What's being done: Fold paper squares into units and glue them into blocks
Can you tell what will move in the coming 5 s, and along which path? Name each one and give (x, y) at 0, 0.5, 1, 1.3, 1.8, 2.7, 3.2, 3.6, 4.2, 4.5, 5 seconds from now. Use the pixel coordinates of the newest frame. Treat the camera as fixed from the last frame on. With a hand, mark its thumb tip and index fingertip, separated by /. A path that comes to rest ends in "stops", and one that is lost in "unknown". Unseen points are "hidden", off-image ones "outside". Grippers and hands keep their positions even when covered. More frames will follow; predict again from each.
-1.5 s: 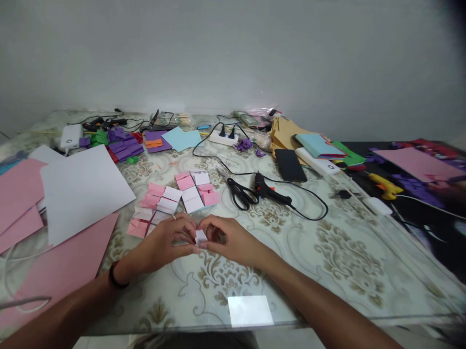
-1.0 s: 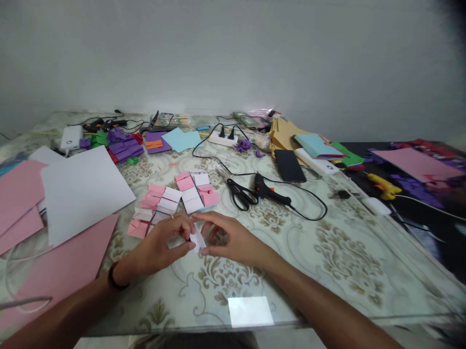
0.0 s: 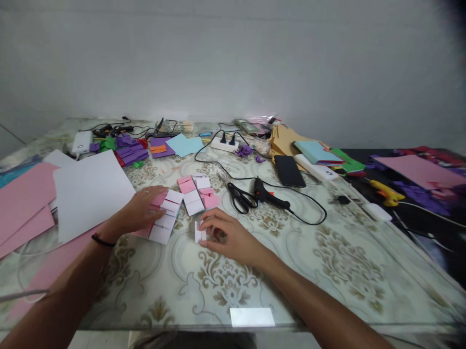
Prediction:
small white folded paper unit: (200, 232) (204, 223) (206, 219) (208, 219) (206, 241) (210, 241) (210, 241) hidden hidden hidden hidden
long pink and white folded paper block: (159, 215) (170, 248) (188, 267) (185, 230) (187, 230) (187, 229) (183, 229) (184, 232) stops
black hot glue gun: (267, 196) (267, 196) (267, 196) (267, 196) (267, 196) (267, 196) (264, 194) (270, 186) (235, 228) stops
left hand: (164, 209)/(168, 190) (175, 221)/(179, 206) (180, 230)/(180, 236) (168, 209)/(169, 210) (192, 250)/(199, 242) (194, 250)/(200, 248) (195, 250)/(206, 243) (189, 237)/(202, 217) (193, 244)/(202, 212) stops
right hand: (201, 245)/(200, 233) (204, 233)/(203, 224) (206, 227)/(205, 213) (208, 229)/(208, 214) (207, 255)/(201, 241) (209, 236)/(207, 224) (265, 197)/(265, 189) (268, 194)/(267, 189) (229, 237)/(234, 235) (224, 237)/(233, 239) (223, 237)/(230, 238)

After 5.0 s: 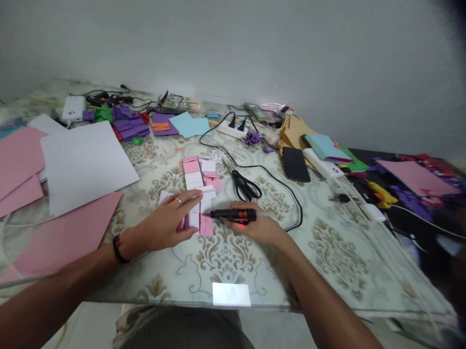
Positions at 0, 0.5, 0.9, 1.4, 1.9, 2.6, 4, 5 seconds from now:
black hot glue gun: (235, 215) (237, 215) (238, 214) (241, 213) (242, 214) (240, 216) (241, 219) (245, 219)
right hand: (224, 222)/(232, 224) (227, 225)/(230, 224) (230, 224)/(231, 219) (233, 224)/(234, 221) (236, 225)/(240, 223) (234, 227)/(235, 223) (235, 231)/(242, 229) (236, 231)/(235, 224)

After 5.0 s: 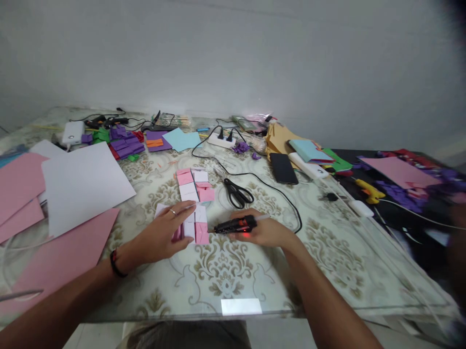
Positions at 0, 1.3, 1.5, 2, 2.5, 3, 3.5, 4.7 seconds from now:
black hot glue gun: (237, 225) (234, 227) (231, 229) (228, 232) (232, 230) (235, 228) (235, 226) (229, 224)
right hand: (230, 238)/(230, 231) (227, 240)/(236, 238) (225, 242)/(233, 239) (224, 243)/(228, 240) (229, 243)/(237, 241) (232, 240)/(239, 238) (231, 237)/(237, 236) (225, 233)/(233, 233)

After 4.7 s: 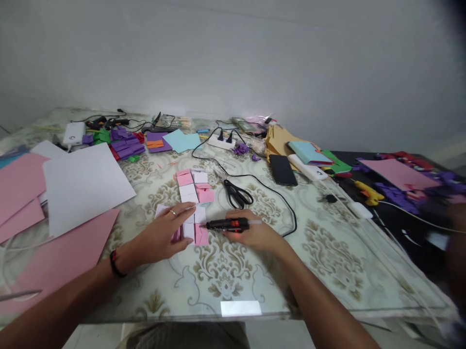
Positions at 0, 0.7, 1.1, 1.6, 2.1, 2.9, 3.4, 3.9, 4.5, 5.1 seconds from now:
black hot glue gun: (229, 225) (227, 228) (227, 230) (230, 231) (234, 231) (234, 232) (261, 194) (261, 199) (263, 202) (263, 202)
left hand: (188, 237)/(198, 210) (188, 237)/(198, 209) (188, 237)/(198, 210) (188, 237)/(198, 210) (188, 237)/(199, 209) (188, 237)/(198, 210) (188, 237)/(197, 210) (186, 232)/(199, 210) (186, 229)/(200, 215) (194, 245)/(194, 220)
right hand: (224, 234)/(232, 234) (223, 237)/(233, 236) (223, 240)/(234, 239) (227, 242)/(234, 239) (232, 242)/(239, 241) (229, 245)/(239, 241) (250, 202)/(255, 204) (266, 201)/(267, 193) (213, 218)/(209, 215) (214, 228)/(208, 231)

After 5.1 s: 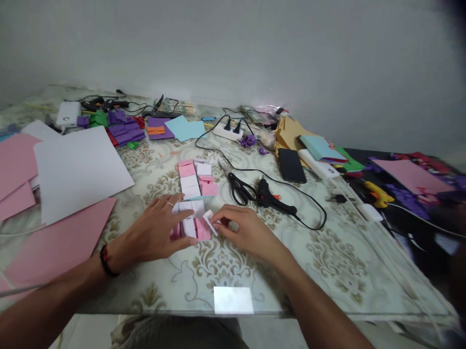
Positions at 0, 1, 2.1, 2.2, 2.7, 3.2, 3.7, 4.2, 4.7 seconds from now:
small white folded paper unit: (210, 222) (205, 226) (203, 225) (204, 225) (205, 226) (204, 225) (205, 226) (204, 226) (201, 223)
long pink and white folded paper block: (186, 220) (185, 253) (185, 252) (185, 252) (185, 252) (182, 255) stops
left hand: (193, 240)/(194, 213) (193, 239)/(192, 232) (193, 242)/(199, 233) (193, 241)/(199, 229) (189, 226)/(198, 209) (186, 227)/(192, 212) (192, 229)/(194, 215) (188, 226)/(196, 218) (186, 223)/(192, 218)
right hand: (216, 224)/(210, 226) (211, 225)/(204, 223) (208, 227)/(201, 226) (207, 227)/(201, 226) (206, 228)/(203, 224) (203, 232)/(203, 224) (208, 232)/(196, 218) (203, 233)/(196, 222) (205, 231)/(202, 220)

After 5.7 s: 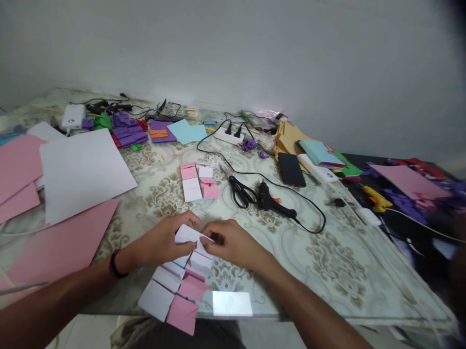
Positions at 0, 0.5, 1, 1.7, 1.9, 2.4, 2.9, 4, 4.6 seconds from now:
small white folded paper unit: (206, 240) (206, 241) (205, 242) (203, 219) (201, 212) (202, 217) (202, 218) (200, 219) (199, 224)
long pink and white folded paper block: (182, 276) (180, 275) (181, 275) (186, 252) (187, 245) (188, 249) (187, 249) (186, 251) (185, 259)
left hand: (190, 243)/(198, 231) (192, 241)/(199, 230) (191, 242)/(199, 232) (189, 222)/(194, 214) (188, 217)/(189, 208) (191, 221)/(194, 211) (190, 221)/(195, 212) (190, 220)/(191, 221) (193, 223)/(192, 225)
right hand: (202, 242)/(206, 248) (203, 233)/(203, 237) (200, 239)/(203, 241) (225, 204)/(221, 206) (214, 220)/(211, 202) (209, 225)/(207, 214) (209, 225)/(207, 211) (207, 225)/(206, 222) (202, 225)/(205, 226)

